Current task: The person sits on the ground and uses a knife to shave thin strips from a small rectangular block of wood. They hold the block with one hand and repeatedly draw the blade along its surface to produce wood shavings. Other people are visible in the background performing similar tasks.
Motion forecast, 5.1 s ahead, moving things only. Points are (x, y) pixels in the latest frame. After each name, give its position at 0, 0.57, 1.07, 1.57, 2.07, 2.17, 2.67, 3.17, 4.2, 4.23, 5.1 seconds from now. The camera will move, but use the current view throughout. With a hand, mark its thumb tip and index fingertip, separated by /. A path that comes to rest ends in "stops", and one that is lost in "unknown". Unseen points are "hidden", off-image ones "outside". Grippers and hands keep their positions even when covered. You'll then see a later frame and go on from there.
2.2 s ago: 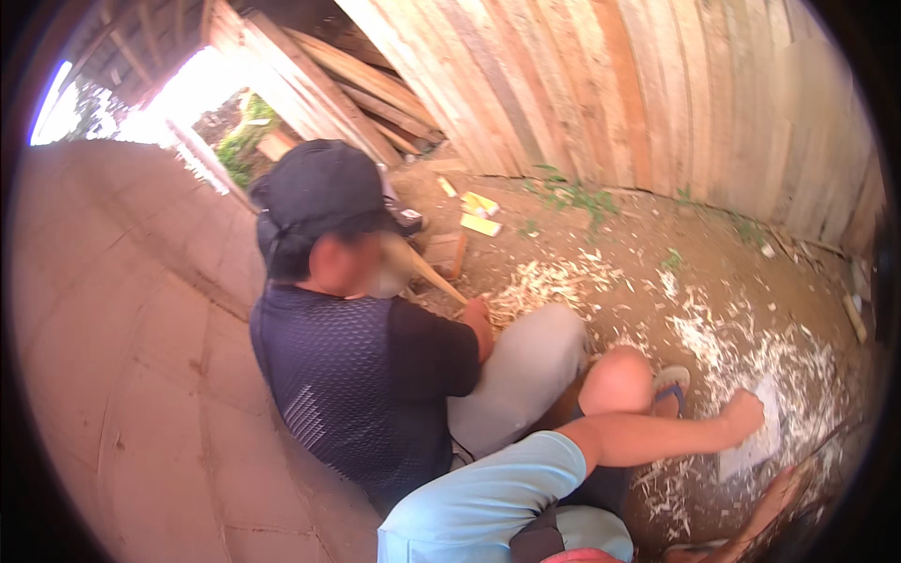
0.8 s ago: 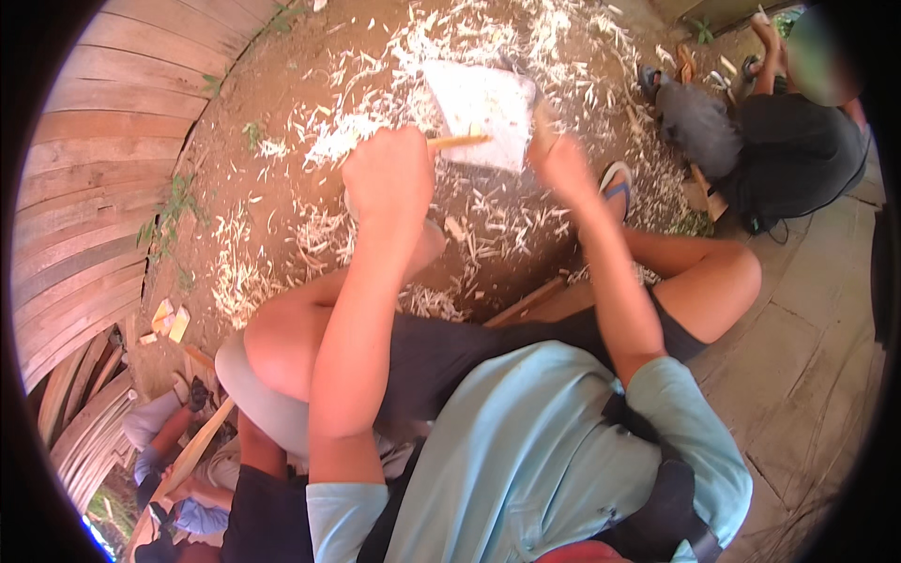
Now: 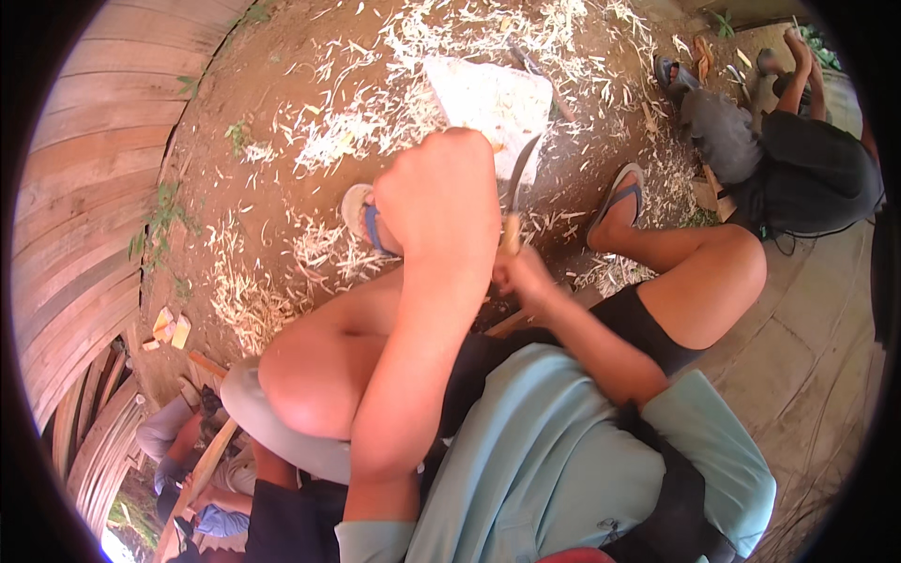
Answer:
curved knife with wooden handle: (512, 204) (501, 183) (501, 178) (693, 123) (666, 68) (663, 91) (614, 102) (675, 68) (546, 157) (534, 183) (565, 163)
thin flat strip of wood: (493, 148) (484, 119) (472, 204) (447, 198) (455, 192) (460, 195) (487, 195) (464, 194) (472, 205) (473, 209) (476, 190)
left hand: (476, 164)/(448, 167) (516, 185)/(474, 171) (441, 223)/(407, 203) (420, 208)/(414, 208) (428, 206)/(407, 210) (441, 220)/(419, 216) (448, 233)/(451, 232) (421, 230)/(424, 231) (434, 243)/(436, 244) (433, 243)/(435, 244) (439, 234)/(439, 234)
right hand: (489, 260)/(491, 262) (473, 256)/(475, 258) (498, 213)/(496, 218) (617, 159)/(609, 132) (628, 131)/(619, 126) (617, 145)/(607, 140) (617, 181)/(612, 174) (643, 140)/(632, 140) (543, 180)/(549, 180) (538, 185)/(546, 185) (557, 178)/(562, 186)

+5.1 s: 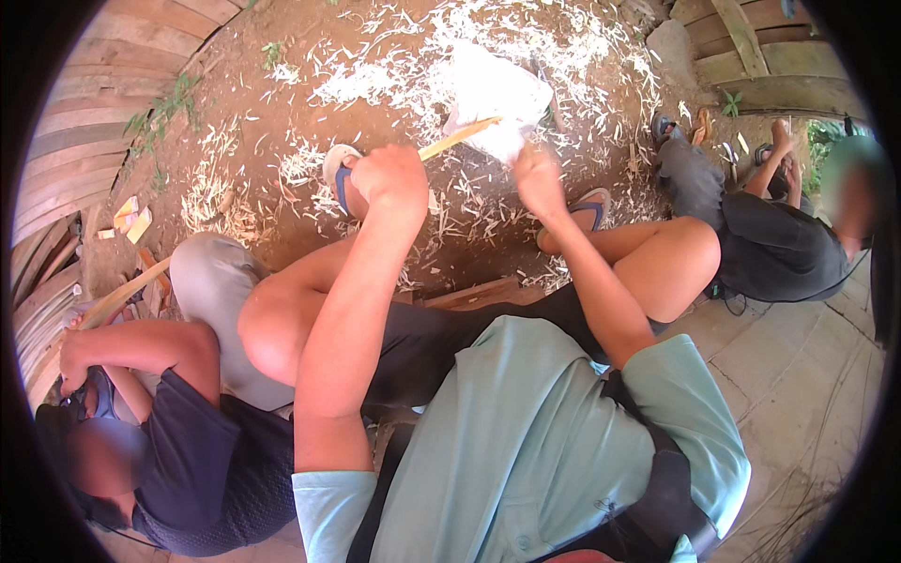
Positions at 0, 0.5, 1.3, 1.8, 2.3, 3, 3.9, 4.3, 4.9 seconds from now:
curved knife with wooden handle: (527, 141) (499, 141) (693, 100) (602, 4) (486, 142) (486, 72) (473, 104) (487, 146) (501, 119)
thin flat strip of wood: (442, 144) (429, 141) (425, 137) (419, 155) (419, 128) (433, 143) (423, 139) (446, 139) (465, 159)
left hand: (400, 174)/(401, 178) (403, 168)/(390, 171) (379, 162)/(380, 159) (376, 167)/(370, 166) (392, 156)/(390, 154) (409, 166)/(409, 168) (396, 160)/(393, 161) (420, 164)/(419, 164) (480, 161)/(473, 149)
right hand: (516, 152)/(521, 162) (501, 169)/(512, 186) (609, 67)/(589, 73) (556, 39)/(548, 56) (508, 161)/(516, 171) (499, 118)/(514, 120) (499, 133)/(510, 133) (496, 172)/(510, 173) (505, 154)/(494, 163)

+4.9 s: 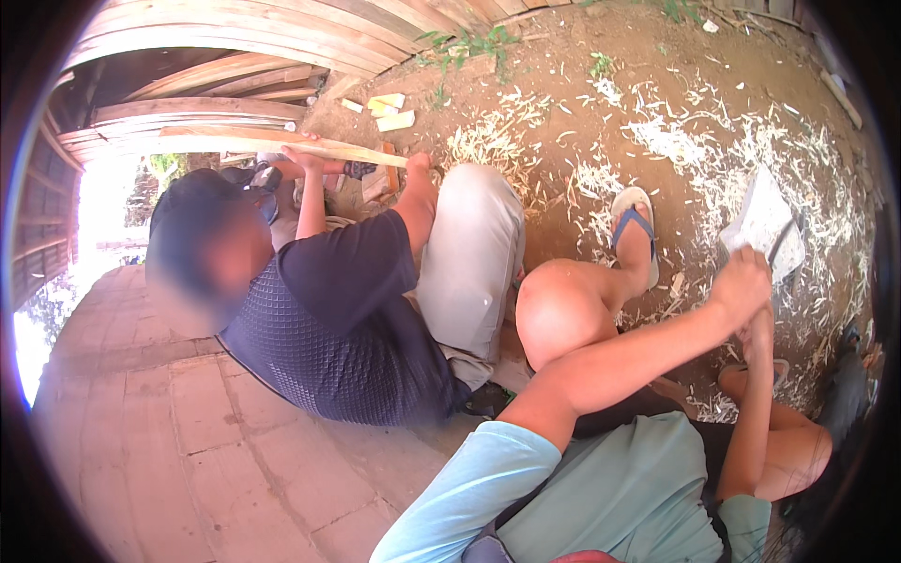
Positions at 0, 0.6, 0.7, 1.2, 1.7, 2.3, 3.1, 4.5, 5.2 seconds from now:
curved knife with wooden handle: (771, 258) (748, 265) (756, 262) (768, 276) (766, 285) (765, 276) (751, 284) (745, 303) (814, 253)
thin flat strip of wood: (734, 272) (730, 290) (723, 279) (732, 288) (738, 292) (755, 298) (753, 260) (737, 269) (734, 269)
left hand: (749, 284)/(749, 270) (793, 217)/(784, 164) (777, 208)/(764, 158) (783, 206)/(760, 142) (792, 211)/(752, 116) (749, 377)/(783, 321) (737, 261)/(734, 257) (717, 273)/(712, 274) (722, 274)/(704, 271)
right hand: (760, 289)/(747, 289) (740, 269)/(726, 266) (736, 265)/(723, 260) (746, 276)/(735, 270) (752, 282)/(741, 269) (745, 273)/(734, 267) (742, 310)/(739, 321) (735, 326)/(730, 338) (795, 294)/(793, 302)

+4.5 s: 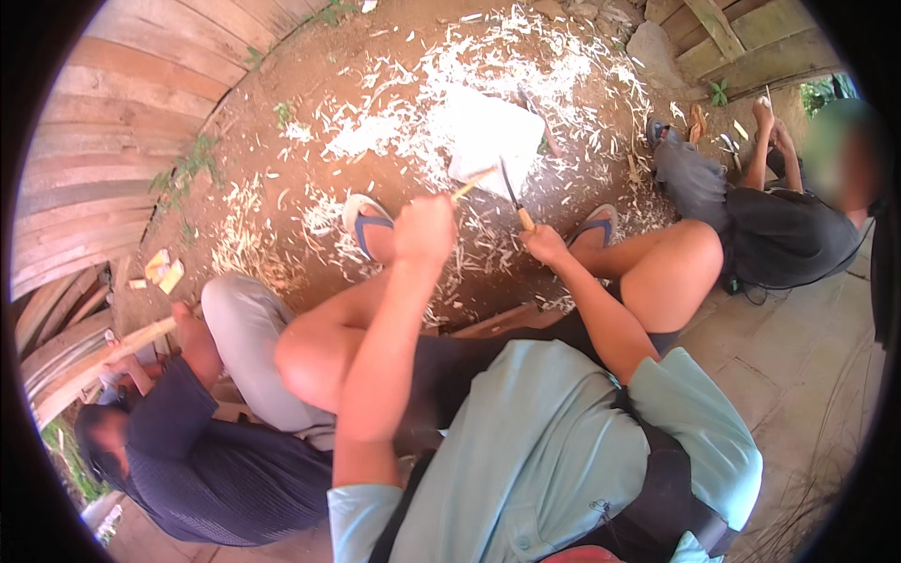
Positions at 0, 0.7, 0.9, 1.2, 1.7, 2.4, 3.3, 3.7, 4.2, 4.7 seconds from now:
curved knife with wooden handle: (515, 201) (522, 115) (500, 182) (526, 117) (565, 19) (631, 55) (656, 64) (597, 38) (541, 77) (532, 151)
thin flat strip of wood: (460, 191) (461, 193) (460, 190) (479, 179) (535, 98) (566, 101) (577, 63) (508, 58) (462, 119) (483, 159)
left hand: (442, 211)/(440, 214) (449, 207)/(434, 217) (450, 209)/(435, 215) (459, 195)/(448, 195) (652, 209)/(642, 167) (703, 232)/(694, 218) (580, 228)/(561, 234) (526, 108)/(470, 47) (475, 130)/(479, 120) (484, 168)/(482, 158)
right hand: (520, 227)/(526, 238) (526, 163)/(535, 170) (512, 212)/(519, 211) (519, 147)/(516, 155) (549, 41)/(549, 30) (621, 71)/(624, 71) (634, 63)/(629, 66) (563, 55)/(562, 51) (537, 101)/(538, 100) (543, 153)/(553, 163)

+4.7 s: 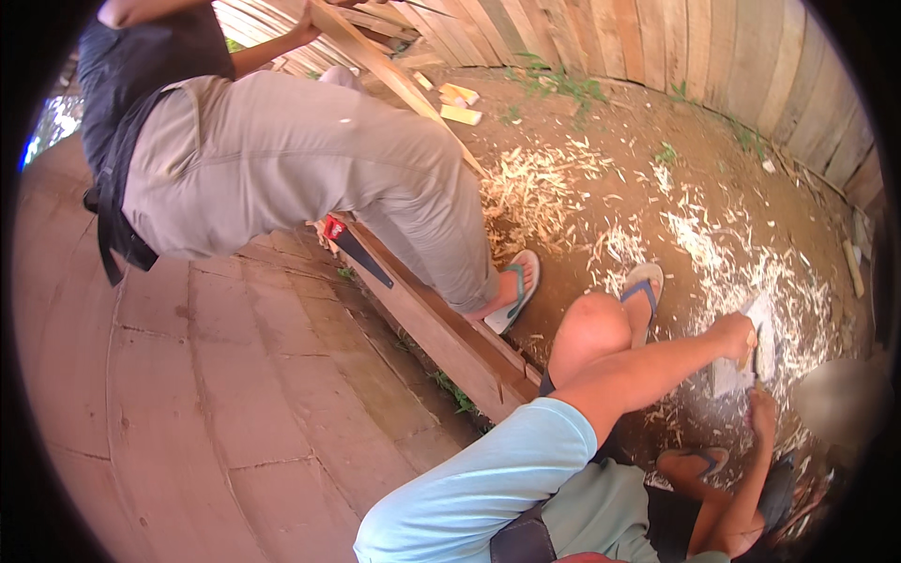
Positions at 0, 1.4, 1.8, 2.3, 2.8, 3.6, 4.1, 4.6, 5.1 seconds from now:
curved knife with wooden handle: (756, 377) (731, 402) (782, 401) (758, 413) (727, 394) (841, 402) (844, 355) (789, 362) (747, 383)
thin flat strip of wood: (748, 348) (755, 352) (735, 345) (730, 335) (742, 349) (738, 325) (736, 320) (742, 319) (743, 330)
left hand: (743, 352)/(746, 346) (746, 351)/(745, 335) (738, 347)/(737, 338) (733, 334)/(729, 326) (760, 345)/(760, 341) (745, 322)/(746, 316) (741, 320)/(741, 314) (729, 325)/(730, 318) (751, 326)/(747, 321)
right hand: (759, 386)/(755, 399) (720, 410)/(715, 409) (766, 396)/(767, 394) (755, 402)/(752, 405) (706, 408)/(700, 422) (817, 401)/(805, 407) (819, 370)/(806, 376) (783, 380)/(761, 406) (738, 402)/(718, 423)

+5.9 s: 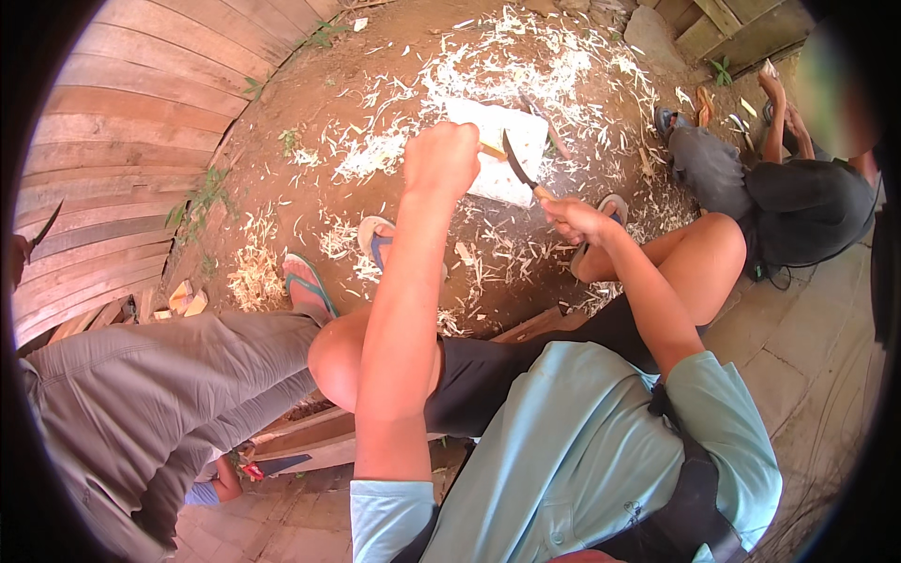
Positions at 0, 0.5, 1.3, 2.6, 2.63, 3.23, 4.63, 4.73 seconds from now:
curved knife with wooden handle: (529, 182) (588, 173) (540, 208) (546, 229) (546, 230) (673, 125) outside outside
thin flat strip of wood: (483, 146) (469, 157) (482, 163) (426, 128) (426, 128) (426, 128) hidden hidden
left hand: (474, 146)/(464, 147) (446, 163)/(438, 164) (467, 172)/(461, 170) (365, 191)/(351, 194) (355, 196)/(345, 204) (379, 284)/(374, 298) (185, 351)/(214, 350) (157, 278)/(182, 276)
right hand: (542, 201)/(553, 222) (571, 155)/(576, 165) (544, 234)/(555, 238) (525, 250)/(522, 263) (530, 256)/(528, 270) (681, 158)/(698, 179) outside outside

